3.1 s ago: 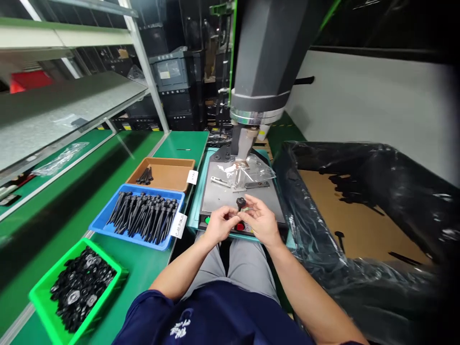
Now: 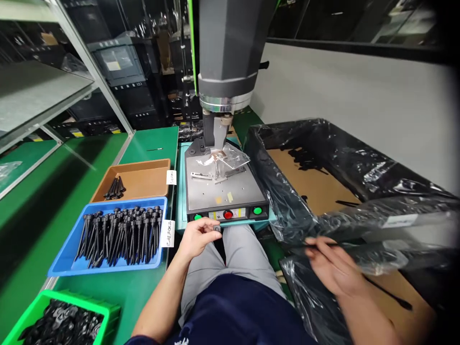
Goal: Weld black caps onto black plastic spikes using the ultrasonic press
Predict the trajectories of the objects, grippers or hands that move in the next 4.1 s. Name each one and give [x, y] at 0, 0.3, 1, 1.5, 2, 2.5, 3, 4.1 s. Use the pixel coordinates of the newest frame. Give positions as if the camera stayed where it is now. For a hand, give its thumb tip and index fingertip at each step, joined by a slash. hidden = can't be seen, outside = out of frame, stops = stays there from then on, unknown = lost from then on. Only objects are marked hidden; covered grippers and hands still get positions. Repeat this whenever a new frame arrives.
black plastic spike: [363, 276] [237, 226] [233, 229] [234, 223] [243, 221] [231, 188] [226, 165] [220, 157]
small black cap: [216, 228] [221, 229] [221, 225] [222, 217] [235, 207] hidden hidden hidden
left hand: [221, 234]/[218, 224] [224, 234]/[221, 222] [225, 232]/[224, 219] [227, 221]/[223, 212] [230, 203]/[227, 200] [218, 170]/[212, 170] [216, 165]/[205, 160] [212, 161]/[201, 156]
right hand: [302, 233]/[301, 239] [236, 221]/[238, 221] [236, 225]/[237, 223] [244, 221]/[242, 218] [240, 206]/[233, 202] [228, 174]/[229, 173] [226, 164]/[225, 159] [217, 155]/[217, 153]

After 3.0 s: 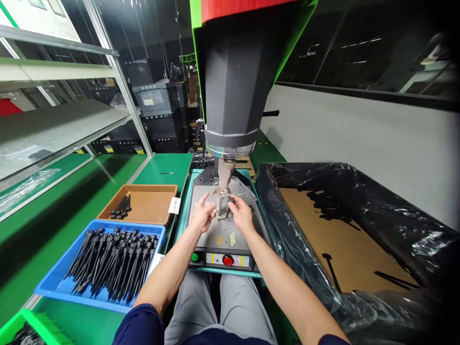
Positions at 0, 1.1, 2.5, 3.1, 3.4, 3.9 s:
black plastic spike: [230, 202] [225, 192] stops
left hand: [217, 203]/[209, 193] [214, 197]/[206, 188] [211, 198]/[203, 190] [210, 198]/[204, 194] [202, 204]/[195, 201] [192, 254]/[183, 241]
right hand: [229, 203]/[229, 195] [222, 191]/[223, 187] [239, 191]/[235, 193] [242, 192]/[236, 195] [250, 202]/[242, 207] [266, 258]/[276, 247]

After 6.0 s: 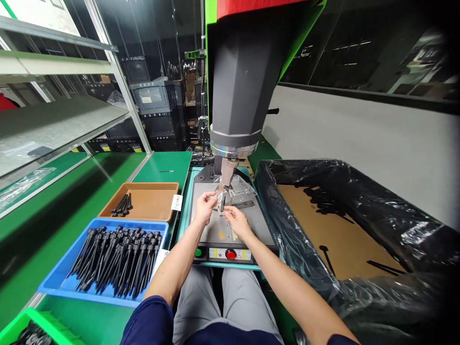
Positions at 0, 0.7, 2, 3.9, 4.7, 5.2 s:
black plastic spike: hidden [228, 189] [216, 240] hidden hidden hidden
small black cap: hidden hidden hidden hidden [112, 271] [204, 248]
left hand: [219, 196]/[215, 194] [222, 196]/[218, 188] [213, 251]/[215, 244] outside [112, 277]/[113, 266] [204, 252]/[203, 243]
right hand: [225, 211]/[224, 208] [227, 187]/[227, 184] [232, 239]/[235, 226] unknown

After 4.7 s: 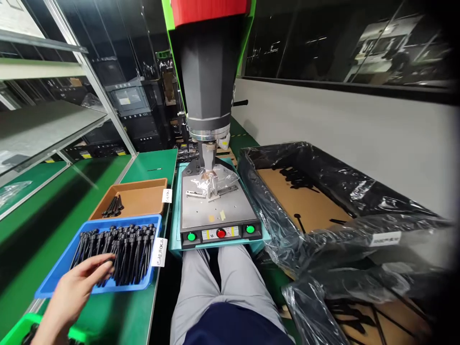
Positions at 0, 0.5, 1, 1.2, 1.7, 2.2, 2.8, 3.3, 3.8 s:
black plastic spike: hidden [251, 261] [223, 242] [226, 252] [224, 247] [228, 241] [236, 245] [235, 227] [217, 199]
small black cap: [113, 261] [195, 225] [214, 230] [214, 232] [215, 230] [221, 229] [226, 225] [228, 210] hidden
left hand: [113, 264]/[112, 257] [194, 227]/[193, 222] [211, 233]/[211, 227] [211, 232]/[210, 227] [212, 230]/[211, 227] [217, 229]/[216, 226] [224, 224]/[225, 224] [207, 199]/[206, 200] [207, 184]/[201, 182]

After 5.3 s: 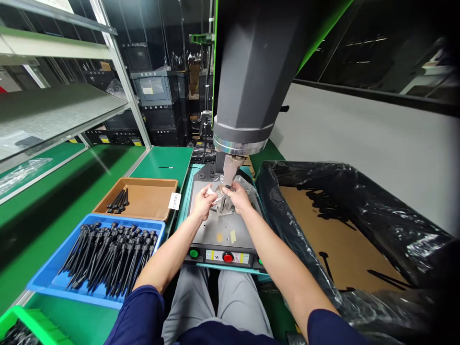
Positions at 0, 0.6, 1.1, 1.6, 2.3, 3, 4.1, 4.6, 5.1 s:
clear plastic film sheet: [229, 192] [231, 191] [241, 180] [236, 186] [237, 186] [237, 185] stops
left hand: [219, 193]/[211, 185] [220, 195]/[211, 185] [220, 190]/[210, 177] [218, 191]/[209, 181] [217, 192]/[208, 187] [213, 191]/[202, 185] [192, 250]/[184, 235] [192, 252]/[185, 236] [192, 236]/[188, 227]
right hand: [223, 188]/[226, 184] [245, 189]/[241, 190] [250, 181]/[252, 181] [247, 185]/[247, 186] [252, 188]/[247, 191] [247, 185]/[245, 187] [263, 258]/[274, 244] stops

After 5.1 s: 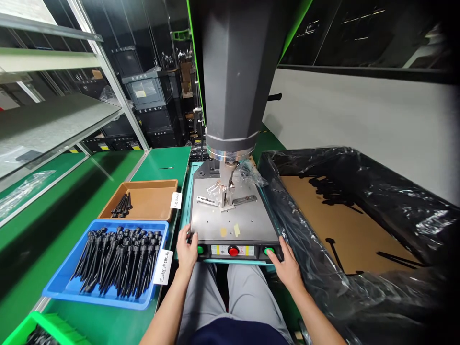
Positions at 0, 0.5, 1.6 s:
left hand: [196, 233]/[191, 225] [217, 195]/[214, 189] [218, 192]/[216, 186]
right hand: [270, 249]/[279, 236] [242, 217]/[243, 214] [226, 184]/[225, 180]

